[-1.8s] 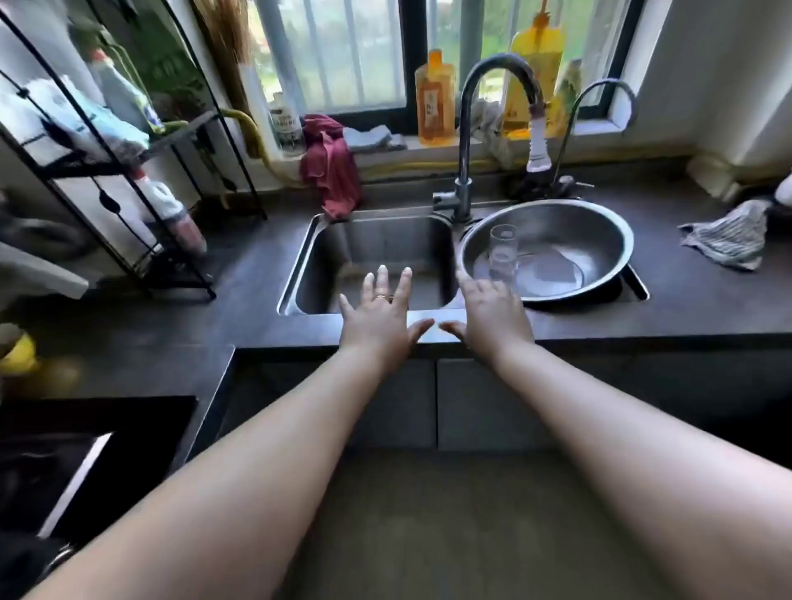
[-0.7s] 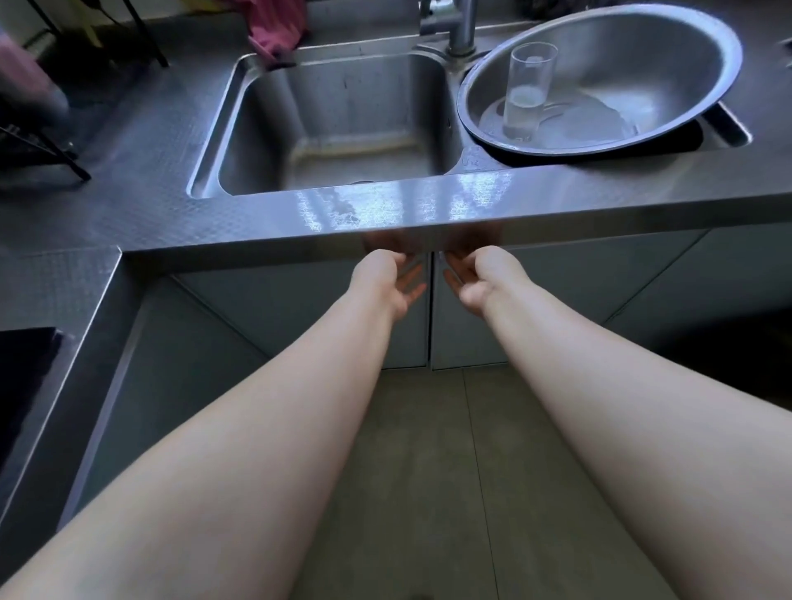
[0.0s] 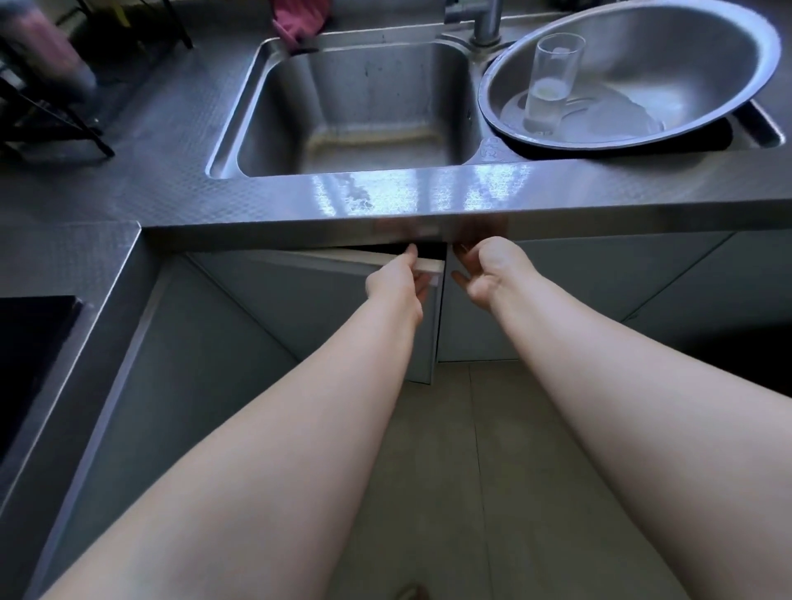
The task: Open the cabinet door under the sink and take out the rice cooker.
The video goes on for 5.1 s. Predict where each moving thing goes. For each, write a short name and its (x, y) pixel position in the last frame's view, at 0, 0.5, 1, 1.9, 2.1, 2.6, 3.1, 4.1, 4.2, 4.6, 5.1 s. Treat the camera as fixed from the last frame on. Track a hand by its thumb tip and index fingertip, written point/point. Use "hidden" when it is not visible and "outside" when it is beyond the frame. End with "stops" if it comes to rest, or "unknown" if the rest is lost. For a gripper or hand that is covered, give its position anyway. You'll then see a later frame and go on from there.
grey cabinet door with metal-framed back: (334, 303) (303, 342) (261, 378) (211, 361) stops
red and black floral cooker: hidden (376, 299) (376, 299) (376, 299) (376, 299) (376, 299) (375, 303) (376, 315) (377, 319) (375, 323) (372, 334)
left hand: (423, 249)/(419, 258) (315, 327)/(303, 345) (239, 449)/(185, 397) (237, 415)/(214, 382) (284, 391)/(269, 356) (334, 312)/(326, 313) (349, 314)/(343, 317) (357, 329)/(355, 334) (357, 334)/(354, 339) (349, 327)/(344, 332) (348, 340)/(346, 339)
right hand: (470, 270)/(464, 240) (467, 306)/(456, 278) (415, 337)/(410, 324) (434, 300)/(424, 286) (423, 298)/(417, 284) (388, 307)/(391, 302) (394, 308)/(401, 312) (392, 323)/(406, 318) (393, 330)/(410, 325) (394, 308)/(396, 311) (393, 326)/(392, 332)

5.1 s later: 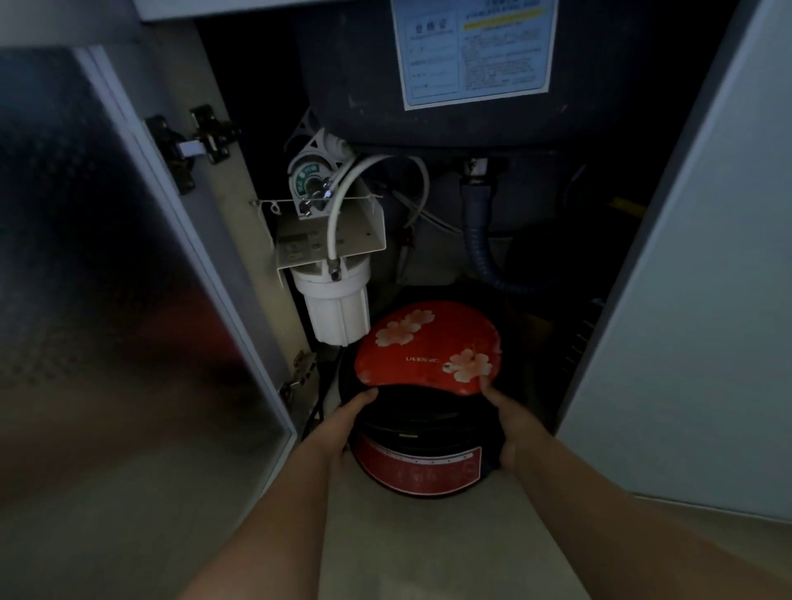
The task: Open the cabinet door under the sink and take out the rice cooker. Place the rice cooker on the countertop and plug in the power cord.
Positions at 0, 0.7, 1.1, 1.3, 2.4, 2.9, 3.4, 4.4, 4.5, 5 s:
red and black floral cooker: (426, 386) (431, 407) (420, 458) (420, 481) hidden hidden hidden hidden hidden hidden
left hand: (382, 385)/(379, 392) (373, 408)/(372, 408) (353, 483)/(347, 469) (341, 516)/(342, 511) unknown
right hand: (469, 376)/(462, 392) (476, 406)/(472, 417) (484, 460)/(485, 472) (499, 480)/(491, 497) unknown

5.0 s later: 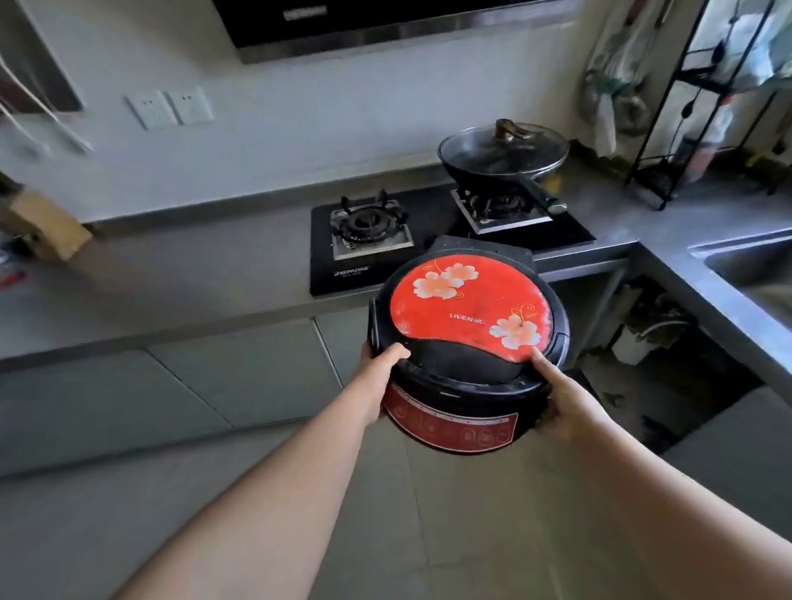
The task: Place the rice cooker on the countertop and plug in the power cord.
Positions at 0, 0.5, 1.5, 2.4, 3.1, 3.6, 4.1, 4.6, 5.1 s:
red and black floral cooker: (468, 340) (320, 345) (103, 417) (62, 331) (77, 275) (99, 271) (129, 268) (138, 272) (145, 271)
left hand: (411, 351)/(404, 348) (247, 388)/(238, 378) outside outside outside (20, 274)/(31, 285) (61, 272)/(74, 283) (71, 272)/(80, 291) (74, 270)/(82, 290)
right hand: (526, 346)/(513, 360) (360, 336)/(358, 358) (113, 364)/(138, 384) (48, 284)/(82, 306) (58, 240)/(81, 263) (77, 244)/(81, 258) (113, 238)/(117, 255) (116, 231)/(147, 263) (135, 237)/(153, 264)

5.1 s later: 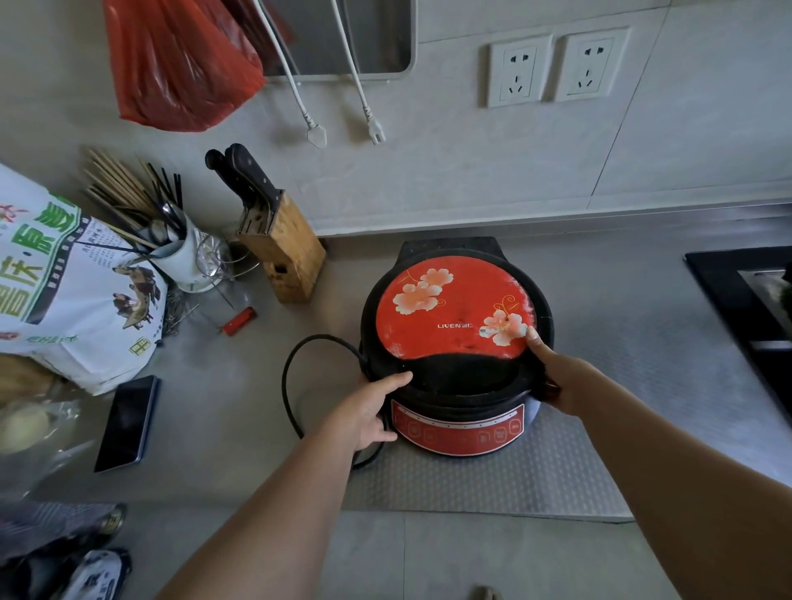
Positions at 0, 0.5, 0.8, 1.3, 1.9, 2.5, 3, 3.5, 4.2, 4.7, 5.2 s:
black power cord with plug: (286, 374) (296, 367) (203, 486) outside outside outside outside outside (412, 139) (536, 61) (629, 120)
left hand: (418, 374)/(391, 381) (365, 399)/(367, 409) (288, 424)/(297, 446) (246, 587)/outside (217, 573)/outside outside outside (323, 503)/(368, 496) (326, 228)/(338, 207) (425, 172)/(409, 172) (501, 184)/(486, 170)
right hand: (516, 326)/(520, 366) (526, 309)/(578, 313) (450, 392)/(488, 374) outside outside outside outside/(392, 599) (388, 523)/(370, 533) (496, 166)/(470, 176) (591, 73)/(566, 82) (658, 154)/(644, 156)

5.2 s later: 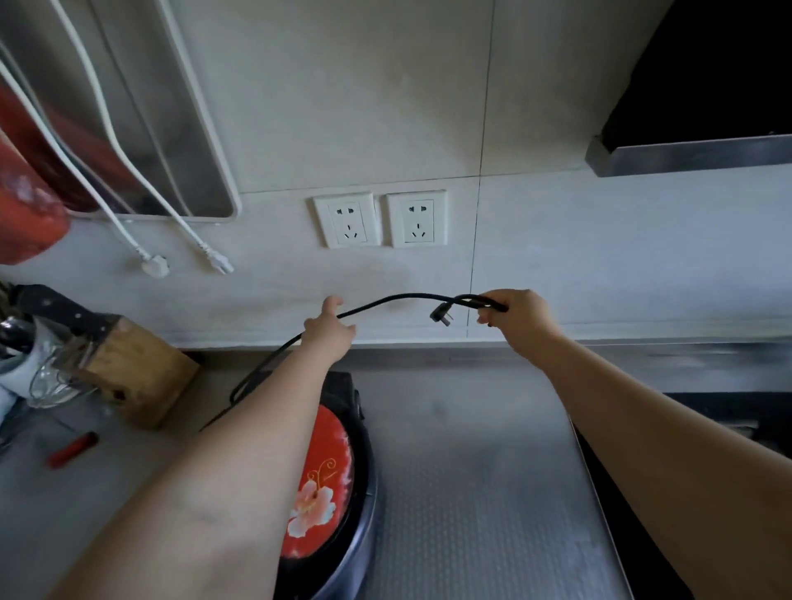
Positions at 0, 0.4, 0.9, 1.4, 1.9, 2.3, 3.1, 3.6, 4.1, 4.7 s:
black power cord with plug: (415, 297) (438, 347) (499, 413) (461, 391) (432, 384) (437, 365) (427, 360) (426, 358) (425, 355) (427, 368)
left hand: (349, 323)/(341, 304) (379, 344)/(383, 348) (423, 310)/(455, 326) (438, 312)/(452, 309) (431, 282)/(443, 288) (416, 239)/(412, 257) (417, 237)/(414, 260) (416, 232)/(399, 253) (413, 231)/(399, 251) (406, 238)/(377, 254)
right hand: (488, 312)/(475, 311) (484, 328)/(476, 337) (498, 320)/(482, 324) (455, 283)/(446, 293) (422, 261)/(428, 270) (420, 256)/(424, 261) (417, 247)/(430, 260) (417, 242)/(426, 255) (415, 238)/(423, 253) (407, 253)/(430, 259)

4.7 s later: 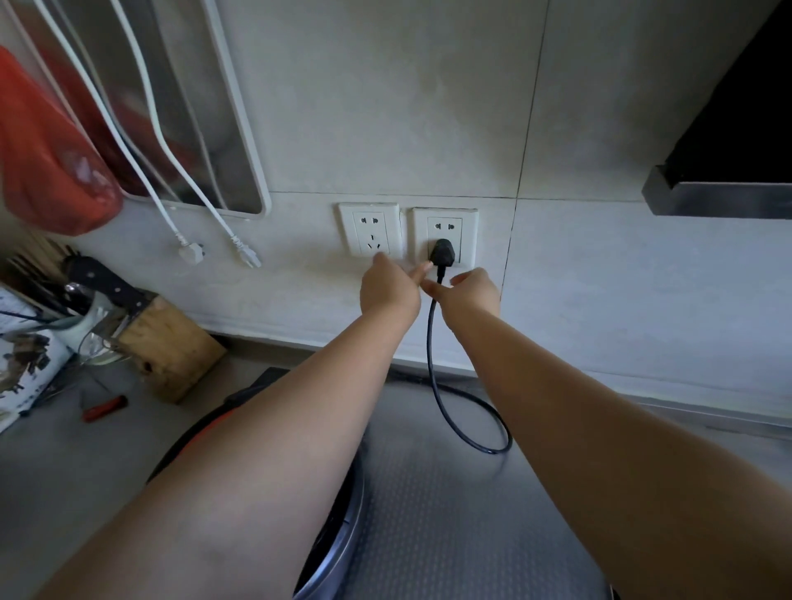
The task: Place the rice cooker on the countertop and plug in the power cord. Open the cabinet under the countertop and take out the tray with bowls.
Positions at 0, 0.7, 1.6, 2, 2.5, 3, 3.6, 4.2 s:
left hand: (428, 256)/(397, 268) (401, 361)/(367, 312) outside outside outside outside outside outside
right hand: (426, 272)/(452, 280) (402, 378)/(472, 306) outside/(110, 580) outside outside outside outside outside

